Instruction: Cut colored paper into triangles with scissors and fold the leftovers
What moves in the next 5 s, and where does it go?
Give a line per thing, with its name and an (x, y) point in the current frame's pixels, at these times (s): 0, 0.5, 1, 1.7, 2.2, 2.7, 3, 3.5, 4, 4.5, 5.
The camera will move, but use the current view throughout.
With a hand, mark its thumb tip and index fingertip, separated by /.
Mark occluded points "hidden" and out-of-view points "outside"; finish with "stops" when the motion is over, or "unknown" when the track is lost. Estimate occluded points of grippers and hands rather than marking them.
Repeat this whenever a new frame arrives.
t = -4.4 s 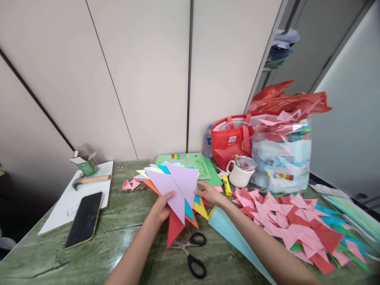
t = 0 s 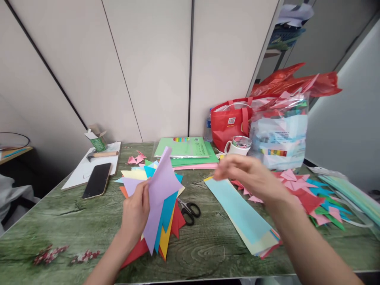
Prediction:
lavender paper sheet: (163, 182) (186, 179) (179, 182) (174, 177) (186, 171) (183, 185) (182, 185) (185, 186) stops
left hand: (148, 189)/(151, 186) (170, 180)/(166, 168) (166, 174)/(168, 174) (166, 177)/(167, 174) (164, 160)/(169, 152) (183, 157)/(183, 153) (182, 156)/(181, 157) (184, 158)/(186, 157) (183, 157)/(185, 158) (182, 157)/(185, 157) (185, 162)/(190, 161)
right hand: (212, 168)/(209, 162) (200, 174)/(198, 172) (194, 172)/(194, 176) (200, 171)/(198, 170) (202, 151)/(204, 155) (189, 158)/(190, 155) (186, 160)/(189, 160) (186, 159)/(189, 161) (186, 159)/(187, 161) (186, 159)/(187, 162) (188, 162)/(187, 163)

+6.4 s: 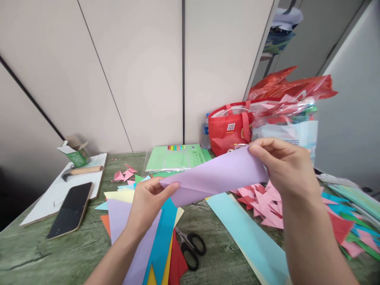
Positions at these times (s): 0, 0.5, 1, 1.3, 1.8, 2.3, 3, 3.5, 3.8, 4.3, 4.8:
lavender paper sheet: (215, 176) (199, 175) (191, 176) (189, 176) (186, 179) (186, 178) (189, 177) (192, 192) (186, 212) (183, 218) (187, 217)
left hand: (180, 183)/(177, 188) (171, 178)/(167, 178) (159, 172)/(156, 172) (160, 173)/(157, 174) (155, 172)/(153, 170) (153, 171)/(152, 170) (145, 169)/(142, 166) (163, 185)/(160, 190) (158, 202)/(155, 208) (157, 211)/(162, 210) (165, 210)/(171, 214)
right hand: (249, 147)/(251, 150) (233, 148)/(234, 151) (225, 150)/(226, 152) (223, 151)/(223, 153) (220, 153)/(220, 155) (221, 153)/(221, 156) (225, 150)/(226, 150) (211, 171)/(213, 175) (207, 192)/(207, 196) (206, 198)/(205, 196) (204, 201)/(203, 204)

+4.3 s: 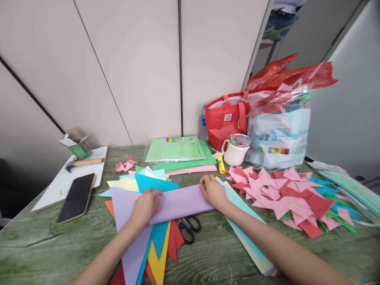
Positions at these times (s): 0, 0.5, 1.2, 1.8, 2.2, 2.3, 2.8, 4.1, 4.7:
lavender paper sheet: (180, 203) (184, 201) (185, 203) (189, 200) (189, 200) (188, 201) (186, 202) (185, 204) (182, 205)
black-handled scissors: (187, 226) (187, 226) (187, 226) (185, 226) (205, 267) stops
left hand: (156, 197)/(161, 196) (164, 195)/(169, 199) (183, 203)/(185, 196) (181, 205)/(183, 209) (184, 202)/(186, 196) (184, 202)/(186, 197) (187, 210)/(188, 193) (189, 219)/(185, 195) (172, 230)/(177, 200)
right hand: (202, 185)/(201, 184) (200, 188)/(199, 191) (190, 196)/(189, 188) (190, 232)/(188, 229) (202, 240)/(203, 244) (196, 215)/(193, 218) (192, 208)/(187, 203) (193, 205)/(184, 193) (180, 224)/(185, 194)

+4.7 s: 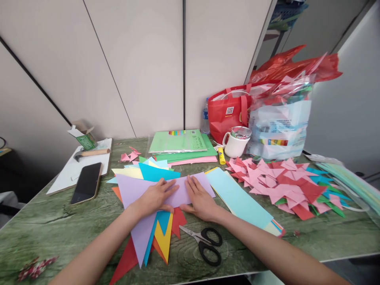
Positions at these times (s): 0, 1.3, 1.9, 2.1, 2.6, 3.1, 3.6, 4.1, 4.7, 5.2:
lavender paper sheet: (183, 191) (183, 190) (183, 190) (181, 189) (180, 144) (187, 144) stops
lavender paper sheet: (138, 206) (138, 206) (138, 206) (138, 206) (138, 206) (138, 206) (140, 204) (134, 212) (163, 167) (182, 157)
stack of paper strips, light blue on top: (240, 199) (248, 202) (248, 210) stops
left hand: (174, 212)/(179, 187) (172, 213)/(184, 199) (170, 221)/(179, 187) (164, 203)/(165, 175) (147, 184)/(147, 171) (143, 182)/(144, 171) (138, 181)/(140, 169) (137, 182)/(140, 170) (122, 172)/(126, 160) (155, 168)/(157, 154)
right hand: (181, 207)/(186, 182) (209, 192)/(210, 178) (199, 205)/(188, 197) (197, 205)/(190, 202) (200, 148)/(194, 146) (170, 181)/(167, 183) (161, 192)/(162, 183) (153, 198)/(154, 190) (179, 149)/(170, 153) (190, 144)/(185, 151)

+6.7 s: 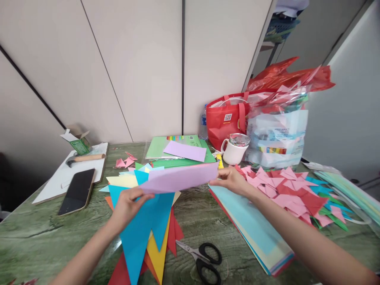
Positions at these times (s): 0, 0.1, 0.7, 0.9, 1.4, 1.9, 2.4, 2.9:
lavender paper sheet: (179, 178) (180, 193) (179, 197) (180, 196) (180, 198) stops
left hand: (154, 196)/(154, 198) (154, 207)/(158, 206) (150, 204)/(148, 209) (168, 209)/(179, 197) (174, 219)/(188, 203) (169, 213)/(188, 203) (172, 218)/(186, 202) (174, 216)/(185, 200)
right hand: (210, 184)/(214, 185) (211, 197)/(215, 198) (202, 191)/(211, 198) (202, 191)/(209, 198) (203, 191)/(206, 195) (193, 194)/(184, 190) (186, 198)/(177, 191) (184, 192)/(175, 187)

